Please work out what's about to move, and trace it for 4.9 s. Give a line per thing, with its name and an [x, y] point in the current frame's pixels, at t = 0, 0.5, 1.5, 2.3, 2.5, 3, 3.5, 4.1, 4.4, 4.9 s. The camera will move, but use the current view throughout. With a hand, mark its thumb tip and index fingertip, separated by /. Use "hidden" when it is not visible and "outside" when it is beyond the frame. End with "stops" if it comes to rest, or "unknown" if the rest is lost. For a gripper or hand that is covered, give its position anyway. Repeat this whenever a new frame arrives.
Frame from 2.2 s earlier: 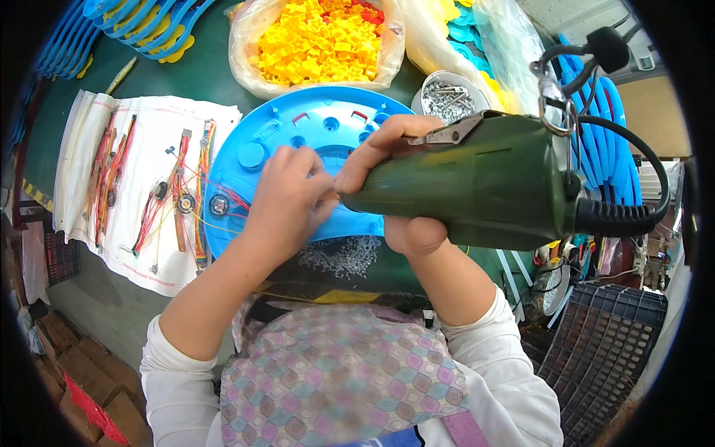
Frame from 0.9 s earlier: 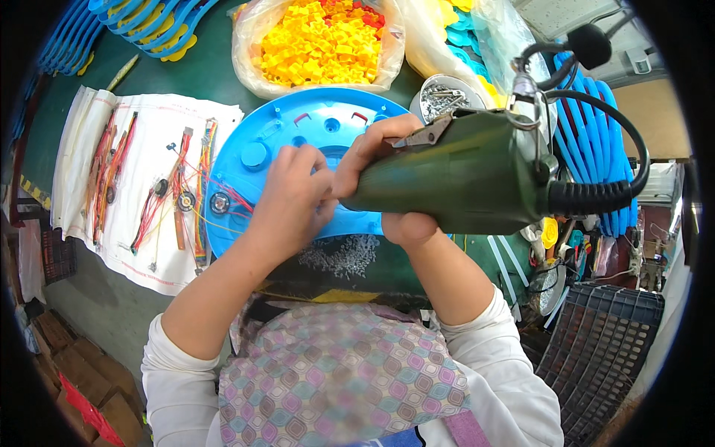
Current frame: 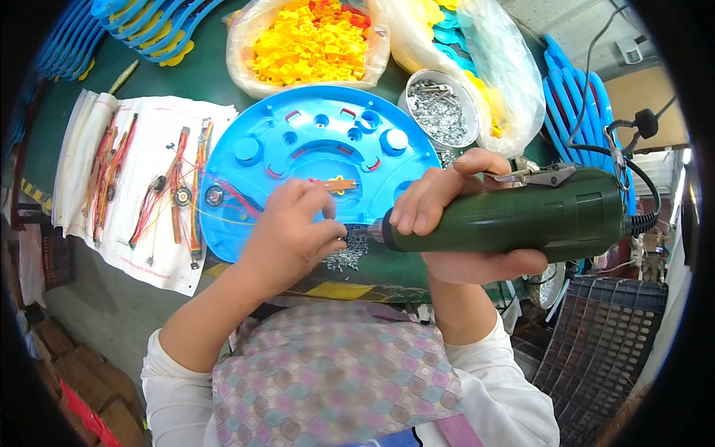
green electric screwdriver: [508, 215] [436, 170] [518, 186] [556, 193] [554, 196] [558, 221] [541, 229] [522, 215] [515, 209] [509, 220]
small round speaker: [214, 196] [270, 166] [373, 122] [378, 128] stops
wire harness with brown circuit strip: [318, 184] [286, 196] [316, 187] [305, 175] stops
left hand: [334, 245]/[338, 231] [221, 213]/[215, 202] [366, 129]/[372, 116] [401, 183]/[418, 166] [410, 210]/[425, 198] [437, 217]/[441, 197] [395, 220]/[401, 209] [387, 222]/[385, 212] [389, 223]/[386, 214] [355, 228]/[351, 217]
right hand: [549, 284]/[463, 143] [507, 186]/[372, 139] [559, 210]/[472, 150] [562, 198]/[542, 160] [562, 201]/[543, 165] [587, 256]/[568, 175] [553, 270]/[506, 166] [526, 248]/[475, 173] [514, 251]/[451, 164] [543, 293]/[480, 145]

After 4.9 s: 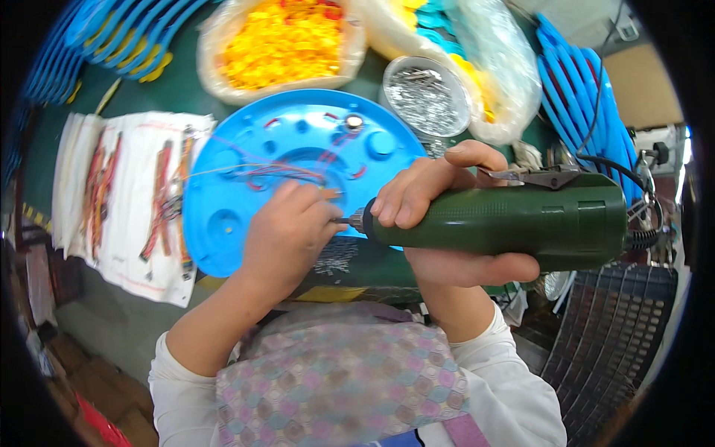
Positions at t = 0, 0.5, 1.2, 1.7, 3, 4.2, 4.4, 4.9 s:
green electric screwdriver: [497, 218] [203, 212] [225, 215] [411, 152] [579, 102] [524, 97] [523, 90] [509, 76]
blue plastic toy shell: [299, 168] [283, 169] [287, 160] [312, 182] [317, 194] stops
small round speaker: [353, 122] [353, 122] [353, 122] [353, 122] hidden [363, 144] stops
left hand: [339, 231]/[333, 220] [249, 252]/[221, 235] [250, 251]/[227, 235] [245, 258]/[230, 238] [400, 128]/[409, 119] [356, 162]/[348, 152] stops
right hand: [541, 298]/[457, 134] [344, 279]/[248, 132] [218, 275]/[207, 176] [542, 196]/[452, 83] [591, 181]/[540, 87] [532, 143]/[466, 78] [534, 143]/[466, 74] [517, 123]/[441, 74]

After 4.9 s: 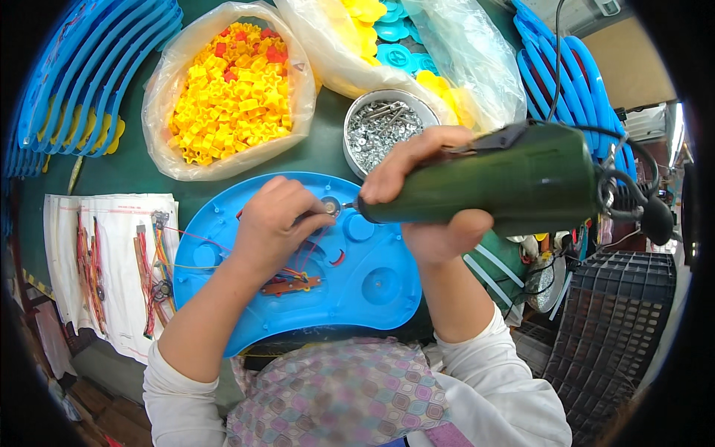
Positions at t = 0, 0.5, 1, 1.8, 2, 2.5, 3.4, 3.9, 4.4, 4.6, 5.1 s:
green electric screwdriver: [486, 184] [486, 197] [464, 198] [456, 175] [449, 182] [549, 201] [524, 147] stops
wire harness with brown circuit strip: [290, 277] [290, 277] [290, 277] [290, 277] [290, 277] [290, 277] [258, 268] [278, 278] [283, 264] [284, 264] [288, 256]
left hand: [327, 223]/[317, 215] [323, 225]/[322, 206] [307, 227]/[321, 199] [310, 222]/[304, 207] [309, 221]/[303, 210] [310, 220]/[306, 210] [234, 258]/[231, 255] [258, 242]/[279, 253] [250, 251]/[243, 236] [255, 254]/[237, 240] [260, 253]/[246, 245]
right hand: [492, 227]/[404, 130] [526, 256]/[398, 111] [516, 264]/[386, 113] [487, 216]/[382, 113] [449, 235]/[359, 127] [589, 219]/[533, 130] [275, 278]/[285, 260] [276, 250]/[263, 239] [270, 242]/[258, 233] [270, 234]/[262, 229] [283, 217]/[278, 210]

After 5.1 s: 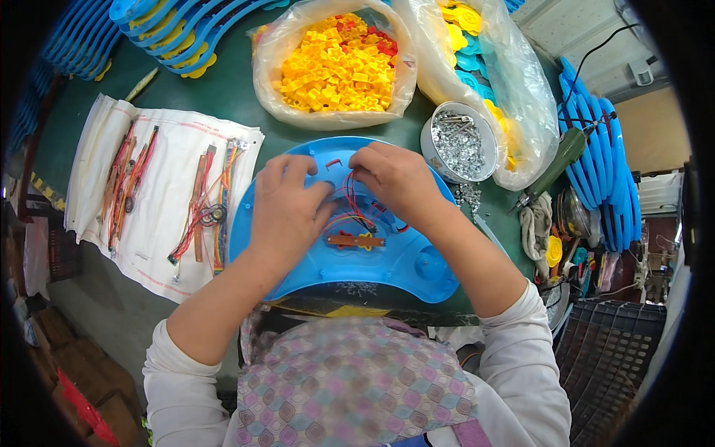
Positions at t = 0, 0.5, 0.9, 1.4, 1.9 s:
left hand: [328, 206]/[320, 194] [347, 200]/[344, 177] [350, 204]/[356, 178] [333, 210]/[347, 179] [240, 239]/[236, 211]
right hand: [357, 181]/[356, 173] [362, 178]/[359, 171] [382, 186]/[381, 178] [391, 191]/[397, 188] [391, 211]/[391, 198]

